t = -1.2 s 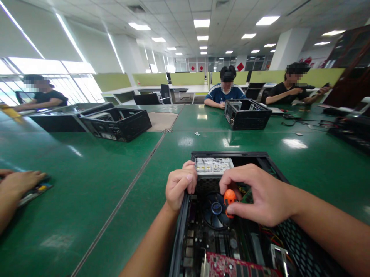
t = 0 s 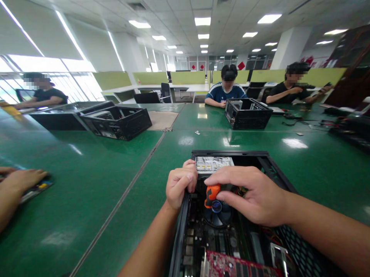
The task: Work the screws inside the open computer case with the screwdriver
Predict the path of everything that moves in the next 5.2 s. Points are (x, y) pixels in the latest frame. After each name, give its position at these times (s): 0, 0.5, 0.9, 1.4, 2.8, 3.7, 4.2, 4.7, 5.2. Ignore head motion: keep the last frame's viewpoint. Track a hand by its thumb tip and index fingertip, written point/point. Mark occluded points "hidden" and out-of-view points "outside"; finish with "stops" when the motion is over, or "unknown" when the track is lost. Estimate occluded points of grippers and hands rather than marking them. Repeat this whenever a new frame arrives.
orange and black screwdriver: (210, 199) (206, 203) (206, 204) (206, 183) (213, 176) (229, 175) stops
right hand: (220, 197)/(206, 189) (214, 201)/(198, 193) (210, 206)/(201, 195) (216, 180)/(205, 170) (219, 170)/(211, 167) (231, 166)/(222, 165) stops

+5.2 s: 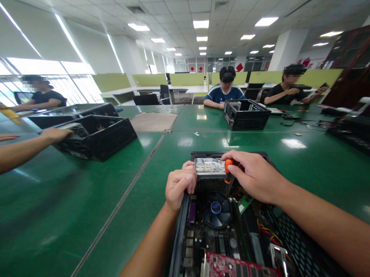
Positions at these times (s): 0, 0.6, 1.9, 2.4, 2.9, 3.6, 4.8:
orange and black screwdriver: (228, 176) (229, 177) (231, 201) (230, 203) (217, 202) (206, 205) (209, 178)
right hand: (230, 167)/(222, 165) (226, 172)/(228, 170) (235, 198)/(223, 199) (232, 201)/(223, 203) (223, 199)/(210, 191) (207, 208)/(201, 197) (215, 173)/(205, 167)

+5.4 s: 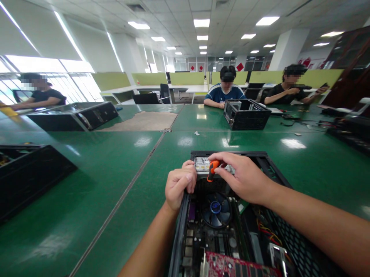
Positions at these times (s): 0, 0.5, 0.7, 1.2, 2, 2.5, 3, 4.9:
orange and black screwdriver: (211, 175) (213, 175) (213, 174) (232, 174) (230, 176) (232, 175) (232, 176) hidden
right hand: (217, 170)/(208, 163) (213, 174)/(209, 168) (219, 169)/(211, 160) (233, 166)/(227, 164) (231, 169)/(224, 167) (235, 166)/(226, 164) (235, 167)/(227, 166) unknown

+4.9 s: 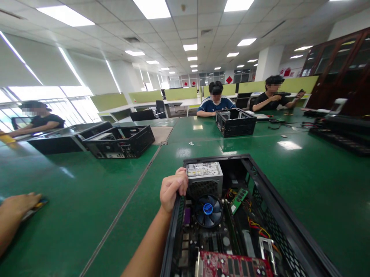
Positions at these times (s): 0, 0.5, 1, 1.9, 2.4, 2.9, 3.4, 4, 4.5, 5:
orange and black screwdriver: hidden hidden hidden (208, 200) (208, 199) (209, 199) (206, 199) (192, 201) (192, 202) (191, 204)

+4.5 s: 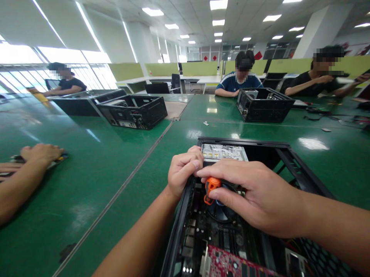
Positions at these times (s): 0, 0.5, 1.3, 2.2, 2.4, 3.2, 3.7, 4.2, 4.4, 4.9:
orange and black screwdriver: (210, 195) (209, 197) (209, 179) (218, 163) (213, 160) (214, 162) (213, 163) (236, 162) (239, 164) (237, 165)
right hand: (212, 193)/(197, 179) (207, 199)/(194, 186) (214, 178)/(200, 164) (220, 155)/(207, 140) (216, 153)/(204, 138) (217, 157)/(202, 146) (214, 158)/(203, 149) (235, 155)/(216, 150) (238, 157)/(224, 159) (239, 157)/(223, 156)

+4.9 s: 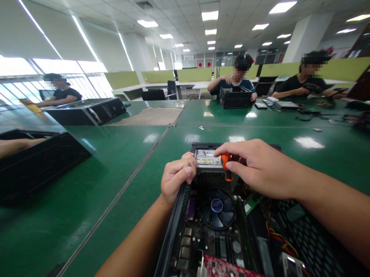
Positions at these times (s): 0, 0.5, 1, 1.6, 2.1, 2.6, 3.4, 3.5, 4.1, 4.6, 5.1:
orange and black screwdriver: (228, 172) (227, 172) (228, 169) (227, 200) (228, 201) (229, 204) (206, 196) (202, 196) (202, 200) (203, 200) (202, 195)
right hand: (229, 163)/(215, 163) (227, 165)/(218, 164) (227, 162)/(220, 159) (227, 190)/(211, 190) (229, 196)/(212, 194) (232, 205)/(221, 202) (214, 189)/(198, 181) (210, 192)/(192, 185) (207, 197)/(195, 196) (204, 201)/(199, 195) (210, 190)/(188, 187)

